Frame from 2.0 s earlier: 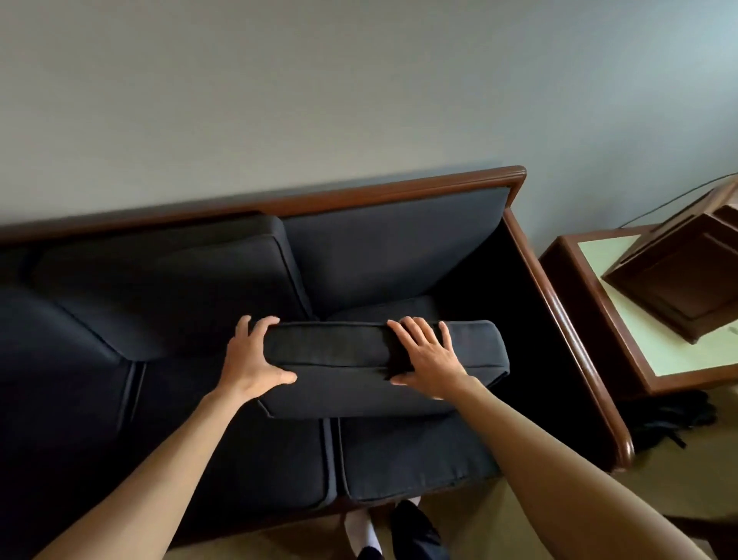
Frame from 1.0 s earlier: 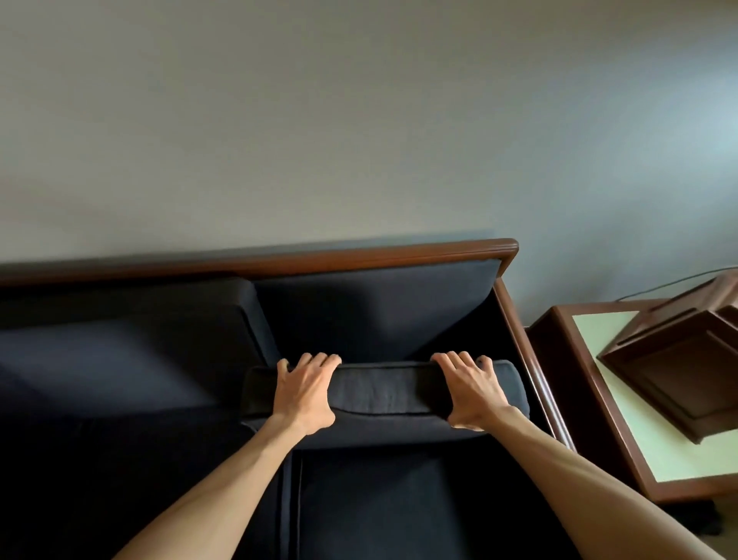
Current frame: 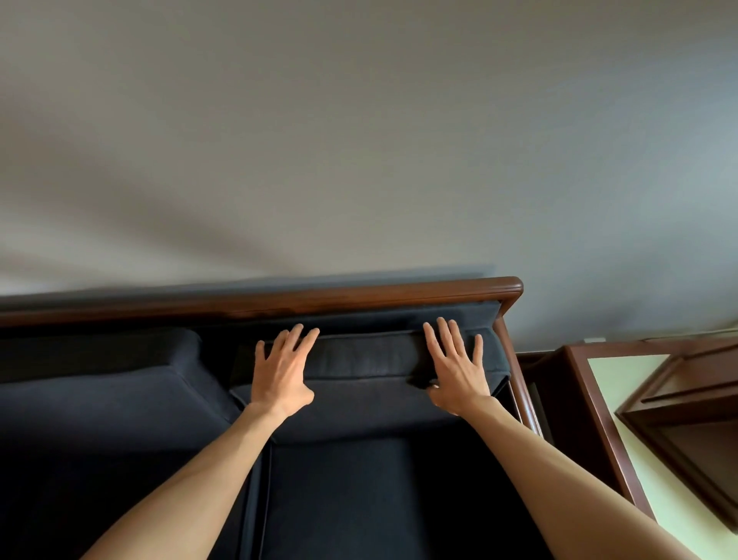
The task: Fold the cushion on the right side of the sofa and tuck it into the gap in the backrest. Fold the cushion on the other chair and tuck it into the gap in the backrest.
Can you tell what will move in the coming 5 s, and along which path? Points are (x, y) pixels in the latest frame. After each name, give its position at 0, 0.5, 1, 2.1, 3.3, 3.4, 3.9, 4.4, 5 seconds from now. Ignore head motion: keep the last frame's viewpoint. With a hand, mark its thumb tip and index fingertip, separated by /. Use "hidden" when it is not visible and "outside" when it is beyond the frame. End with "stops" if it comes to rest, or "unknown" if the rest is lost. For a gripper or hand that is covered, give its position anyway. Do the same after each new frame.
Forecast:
dark navy back cushion: (369, 383) (369, 379) (367, 384) outside hidden hidden hidden hidden hidden
left hand: (304, 389)/(313, 328) (351, 401)/(359, 339) (277, 394)/(278, 337) unknown
right hand: (431, 382)/(432, 320) (400, 390)/(378, 336) (451, 388)/(442, 327) unknown

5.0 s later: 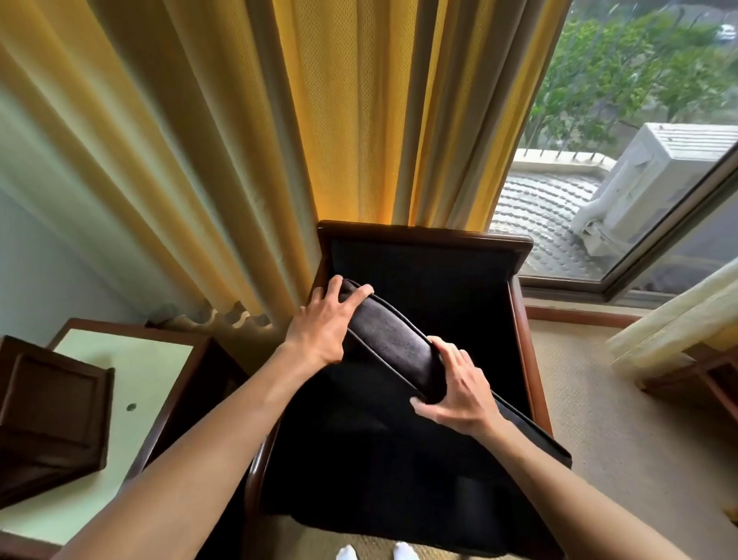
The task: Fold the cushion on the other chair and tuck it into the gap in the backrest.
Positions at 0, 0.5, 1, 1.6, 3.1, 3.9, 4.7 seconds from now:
black piped chair cushion: (415, 375) (424, 370) (417, 435) (413, 407) (416, 268) stops
left hand: (333, 351)/(368, 283) (327, 341)/(348, 293) (302, 430)/(310, 377) (350, 429)/(356, 360) (383, 291)/(386, 249) (344, 286)/(341, 244) (390, 290)/(395, 244)
right hand: (414, 406)/(431, 340) (445, 398)/(452, 351) (428, 439)/(415, 395) (439, 438)/(449, 368) (452, 302)/(439, 262) (474, 297)/(490, 254) (444, 293)/(451, 246)

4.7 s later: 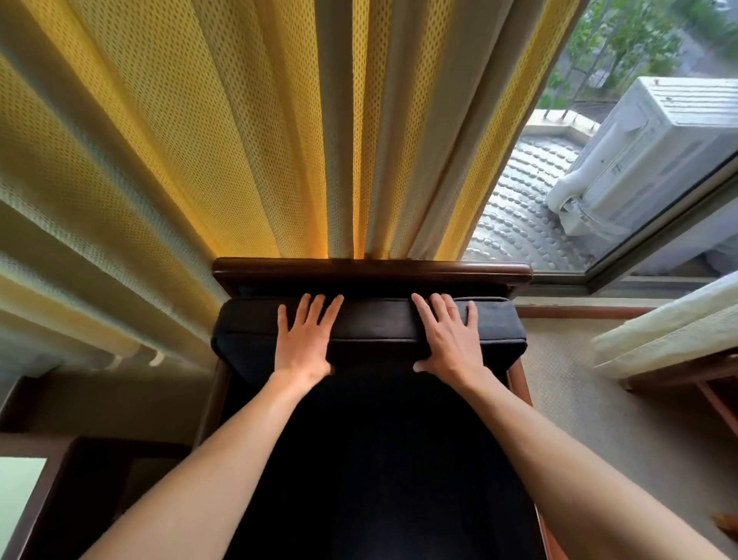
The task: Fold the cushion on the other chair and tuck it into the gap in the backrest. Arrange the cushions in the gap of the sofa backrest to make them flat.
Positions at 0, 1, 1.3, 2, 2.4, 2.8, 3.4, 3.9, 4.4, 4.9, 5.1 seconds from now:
black piped chair cushion: (371, 341) (369, 344) (356, 370) hidden hidden hidden hidden hidden hidden hidden hidden
left hand: (332, 365)/(335, 294) (284, 372)/(279, 304) (262, 356)/(258, 319) unknown
right hand: (413, 365)/(419, 292) (423, 377)/(428, 303) (380, 346)/(370, 316) unknown

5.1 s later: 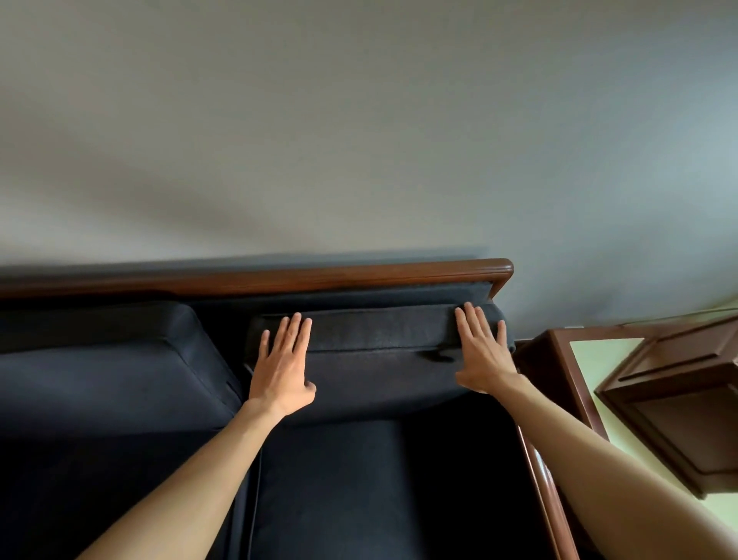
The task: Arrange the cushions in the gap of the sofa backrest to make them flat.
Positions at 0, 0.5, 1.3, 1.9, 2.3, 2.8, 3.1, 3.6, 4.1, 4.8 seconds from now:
dark navy back cushion: (378, 360) (400, 357) stops
dark navy back cushion: (110, 372) (110, 372) (100, 374) (135, 376) (127, 371) (129, 372) (133, 369) (159, 372) stops
left hand: (310, 382)/(305, 318) (179, 359)/(177, 318) outside outside/(1, 320) (40, 389)/(28, 314) (23, 398)/outside outside outside outside outside
right hand: (461, 373)/(461, 308) (234, 350)/(223, 321) (110, 381)/(103, 298) (144, 383)/(145, 309) (72, 398)/(56, 317) (91, 394)/(105, 314) (167, 402)/(167, 320) outside outside outside

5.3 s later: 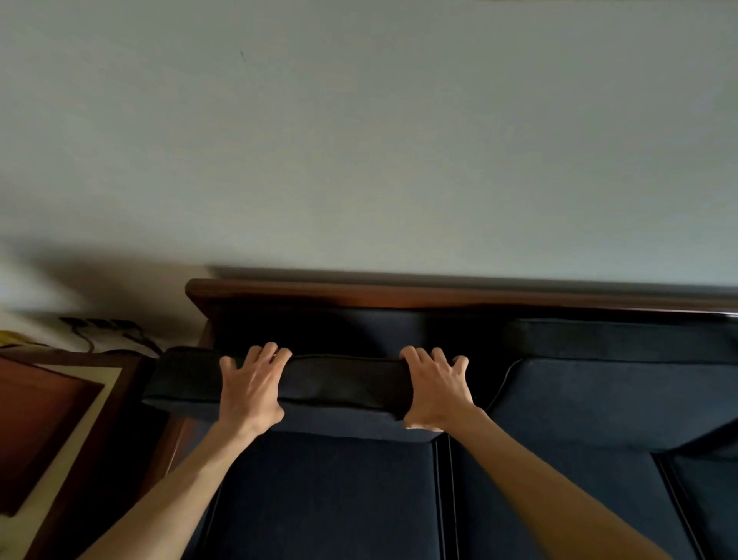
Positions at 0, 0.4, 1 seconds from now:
dark navy back cushion: (317, 393) (329, 365) (322, 368)
left hand: (266, 413)/(282, 357) (342, 403)/(345, 335) (253, 380)/(259, 314)
right hand: (405, 419)/(405, 357) (369, 403)/(364, 340) (380, 366)/(385, 313)

